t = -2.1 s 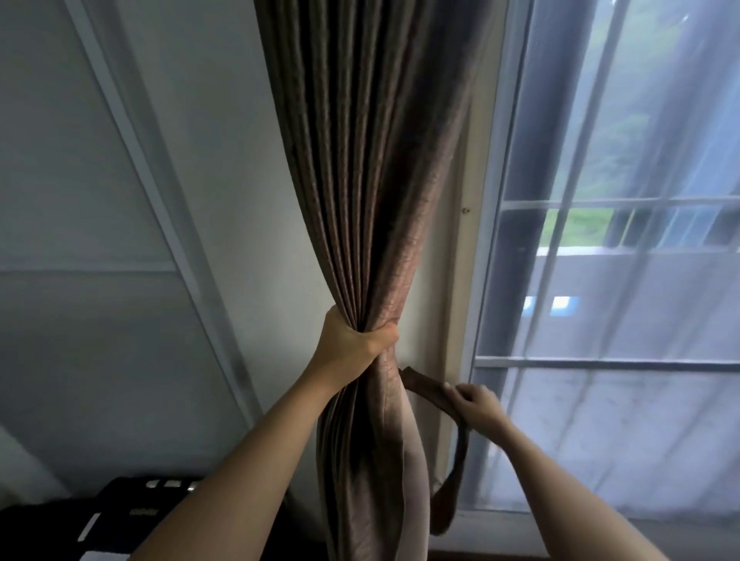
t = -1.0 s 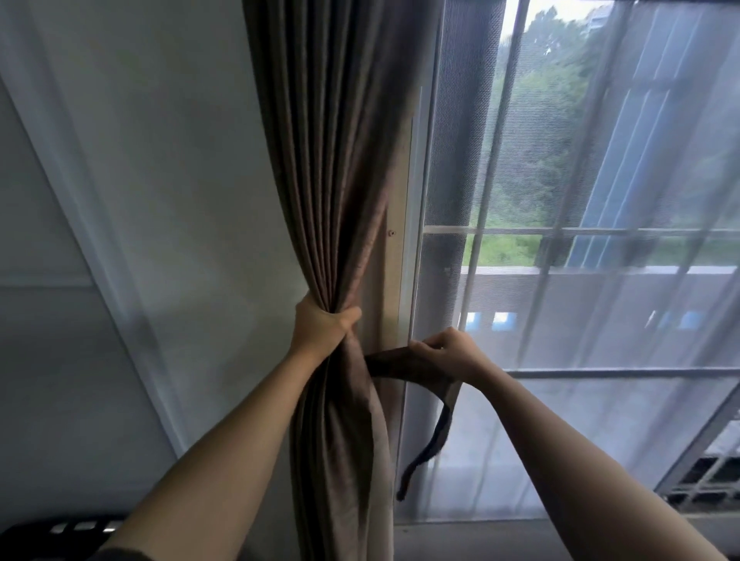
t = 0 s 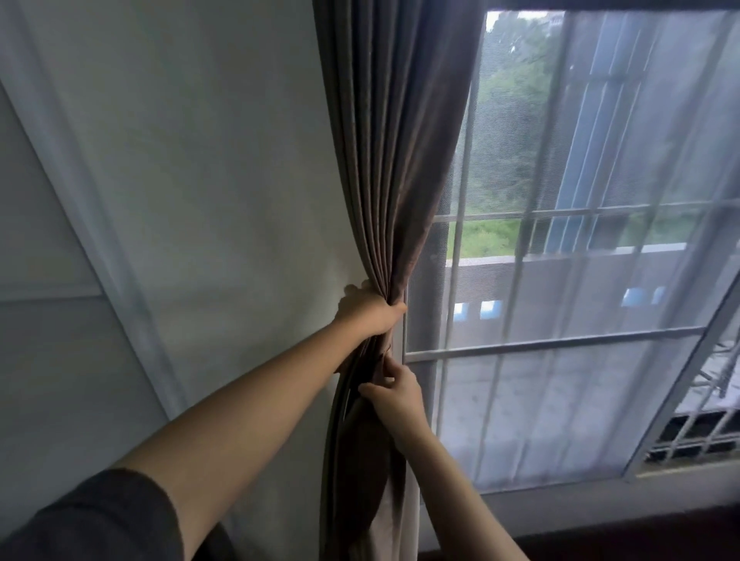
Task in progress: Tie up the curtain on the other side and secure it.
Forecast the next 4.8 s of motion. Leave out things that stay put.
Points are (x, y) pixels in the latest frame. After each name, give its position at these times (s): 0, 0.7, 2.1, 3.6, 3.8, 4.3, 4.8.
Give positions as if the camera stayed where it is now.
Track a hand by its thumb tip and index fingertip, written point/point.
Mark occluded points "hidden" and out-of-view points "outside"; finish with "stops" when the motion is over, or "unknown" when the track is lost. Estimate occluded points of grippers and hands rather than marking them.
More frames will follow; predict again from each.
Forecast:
brown pleated curtain: (390, 249) (385, 249) (374, 258) (381, 274) stops
brown fabric curtain tieback: (370, 422) (370, 406) (346, 395) (380, 386) (381, 385) (381, 391) (383, 394)
left hand: (403, 302)/(371, 293) (398, 303)/(383, 299) (348, 380)/(357, 381) (366, 373)/(376, 371) (369, 364)/(380, 365) (367, 368)/(380, 369) (364, 381)/(371, 380)
right hand: (364, 392)/(353, 359) (375, 372)/(379, 350) (352, 373)/(379, 342) (395, 385)/(403, 348) (390, 375)/(391, 359) (389, 388)/(380, 384) (395, 383)/(385, 382)

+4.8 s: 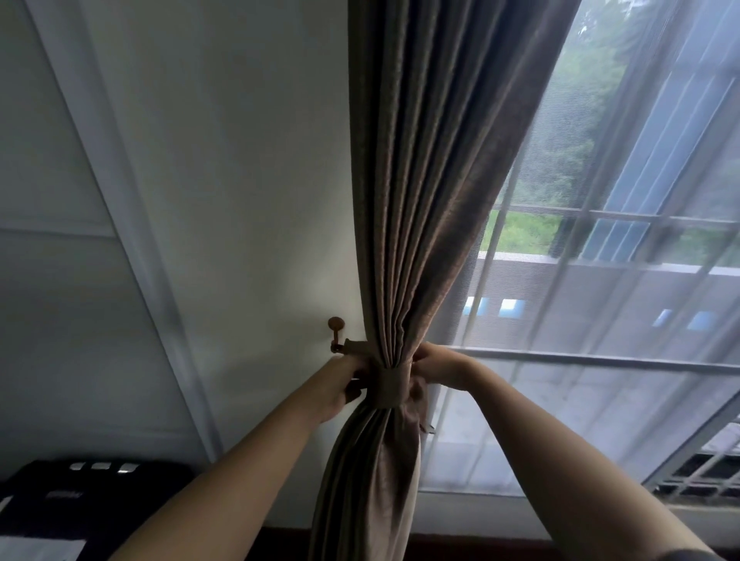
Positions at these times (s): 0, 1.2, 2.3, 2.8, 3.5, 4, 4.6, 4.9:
brown pleated curtain: (407, 260) (407, 260) (412, 247) (424, 243) (423, 248) (433, 253) (437, 260) (434, 260)
brown fabric curtain tieback: (390, 384) (413, 377) (395, 396) (390, 383) (381, 378) (383, 366) (388, 372) (387, 372)
left hand: (371, 368)/(379, 369) (386, 358)/(399, 357) (384, 375)/(380, 394) (378, 374)/(371, 371) (339, 393)/(322, 385) (326, 350)/(326, 344) (332, 342)/(330, 333) (335, 339)/(333, 341)
right hand: (403, 375)/(393, 372) (420, 347)/(413, 353) (378, 353)/(396, 338) (393, 341)/(409, 322) (405, 339)/(412, 323) (413, 337)/(417, 329) (414, 341)/(420, 335) (412, 343)/(419, 338)

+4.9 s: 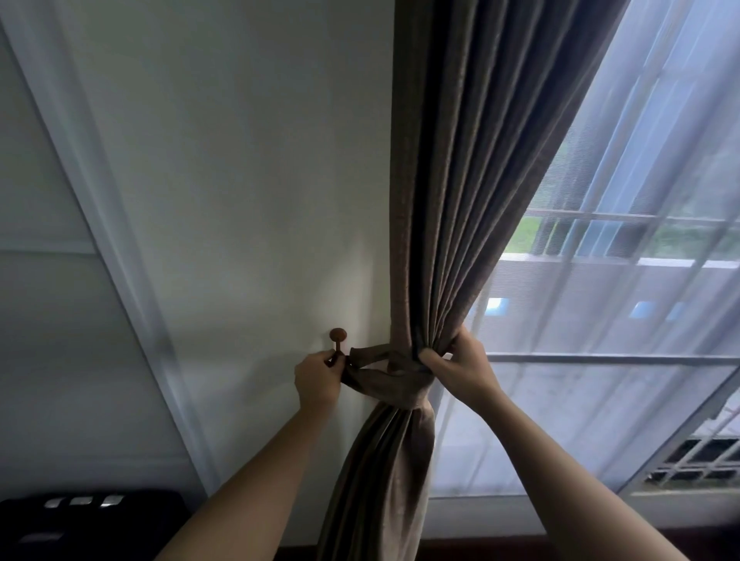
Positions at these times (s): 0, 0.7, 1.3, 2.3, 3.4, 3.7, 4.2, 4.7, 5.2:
brown pleated curtain: (439, 266) (412, 270) (424, 284) (329, 309) (381, 311) (365, 323) (328, 319) (340, 322) (395, 309)
brown fabric curtain tieback: (397, 384) (387, 383) (369, 377) stops
left hand: (338, 352)/(335, 353) (345, 374)/(351, 384) (405, 424)/(392, 421) (316, 415)/(298, 417) (387, 432)/(367, 411) (372, 413)/(346, 421) (315, 402)/(292, 396) (338, 406)/(312, 406) (401, 422)/(379, 416)
right hand: (424, 353)/(430, 348) (399, 405)/(418, 364) (432, 400)/(427, 390) (337, 407)/(336, 399) (392, 455)/(378, 422) (347, 490)/(348, 451) (271, 468)/(276, 449) (314, 460)/(314, 448) (403, 482)/(397, 462)

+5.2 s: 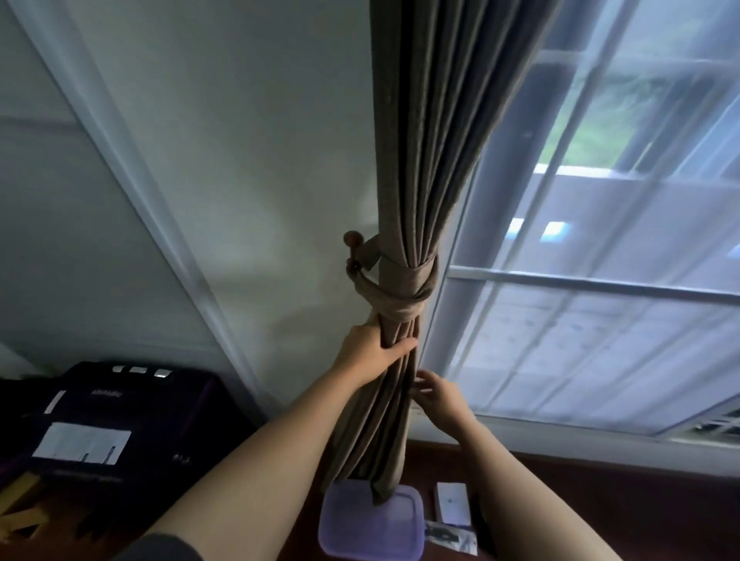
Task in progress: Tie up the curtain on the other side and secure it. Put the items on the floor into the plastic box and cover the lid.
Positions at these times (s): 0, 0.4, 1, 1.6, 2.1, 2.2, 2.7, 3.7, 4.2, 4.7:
brown pleated curtain: (416, 208) (410, 176) (410, 176) (410, 176) (410, 176) (410, 176) (410, 176) (400, 202) (402, 503) (402, 503)
brown fabric curtain tieback: (401, 289) (401, 289) (391, 309) (390, 299) (397, 299) (397, 298) (395, 294) (396, 285) (396, 285) hidden
left hand: (414, 337)/(393, 328) (363, 314)/(358, 291) (370, 290)/(362, 292) (359, 261)/(361, 263) (386, 311)/(382, 306) (381, 307)/(375, 308) (366, 292)/(370, 286) (380, 346)/(372, 347) (362, 433)/(345, 406) (357, 539)/(344, 519)
right hand: (413, 394)/(410, 375) (448, 288)/(443, 260) (432, 294)/(423, 286) (446, 273)/(431, 257) (426, 311)/(419, 304) (427, 310)/(415, 294) (423, 284)/(418, 280) (426, 355)/(401, 307) (450, 455)/(443, 404) (428, 547)/(440, 513)

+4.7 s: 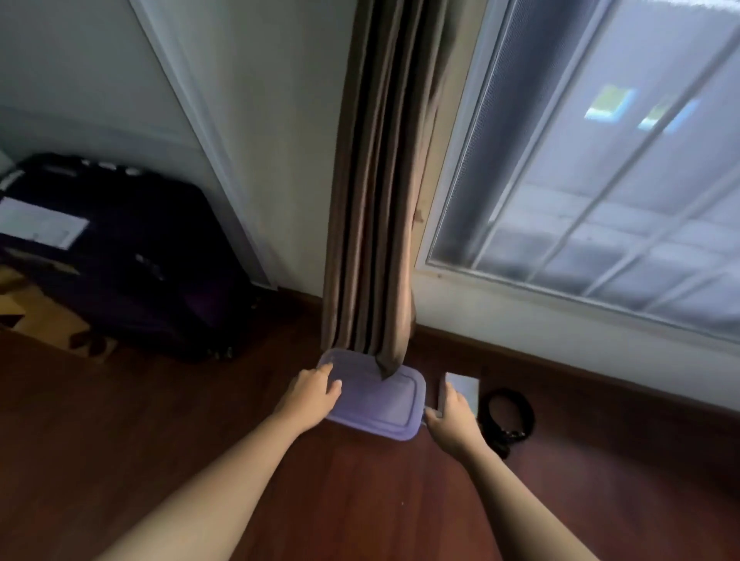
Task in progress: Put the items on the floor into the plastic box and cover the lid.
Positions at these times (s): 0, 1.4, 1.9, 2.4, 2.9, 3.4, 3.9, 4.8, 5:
purple plastic box: (373, 399) (439, 481) (464, 507) stops
purple plastic lid: (373, 394) (439, 475) (462, 499) (461, 500) (460, 500) (499, 506) (595, 515) (569, 523) (569, 523)
left hand: (338, 381)/(327, 363) (390, 461)/(377, 459) (413, 489)/(398, 481) (427, 450)/(414, 434) (430, 454)/(417, 445) (459, 454)/(447, 449) (477, 477)/(474, 445) stops
right hand: (423, 408)/(446, 380) (494, 501)/(516, 480) (520, 529)/(531, 504) (519, 514)/(534, 498) (525, 513)/(533, 499) (574, 515)/(582, 500) outside (578, 534)/(596, 532) (521, 507)/(541, 491)

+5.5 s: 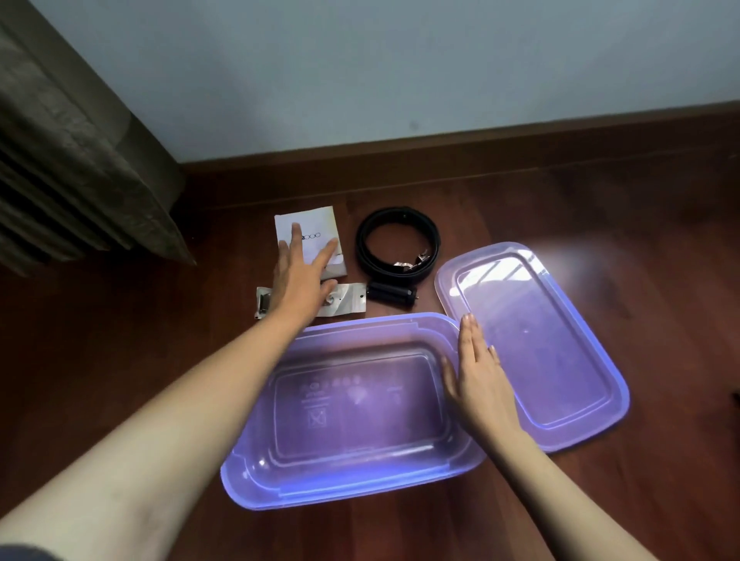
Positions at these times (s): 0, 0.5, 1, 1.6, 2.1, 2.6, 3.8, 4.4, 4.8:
small white cardboard box: (310, 242) (309, 235) (327, 379) (292, 395) (313, 389) stops
coiled black belt: (398, 244) (398, 244) (398, 244) (398, 244) (398, 244) (399, 231) (405, 389) stops
small black cylinder: (391, 295) (391, 295) (391, 295) (391, 295) (391, 295) (391, 295) (391, 295) (418, 280) (420, 380)
left hand: (332, 277)/(330, 236) (313, 258)/(321, 227) (301, 414)/(341, 382) (314, 449)/(301, 395) (418, 268)/(403, 248) (425, 259)/(412, 244) (412, 409)/(396, 389) (420, 295)/(410, 277) (411, 387)/(407, 364)
right hand: (448, 356)/(468, 316) (442, 357)/(465, 316) (439, 356)/(463, 316) (462, 368)/(462, 314) (465, 365)/(465, 314) (466, 364)/(463, 313) (462, 362)/(464, 321) stops

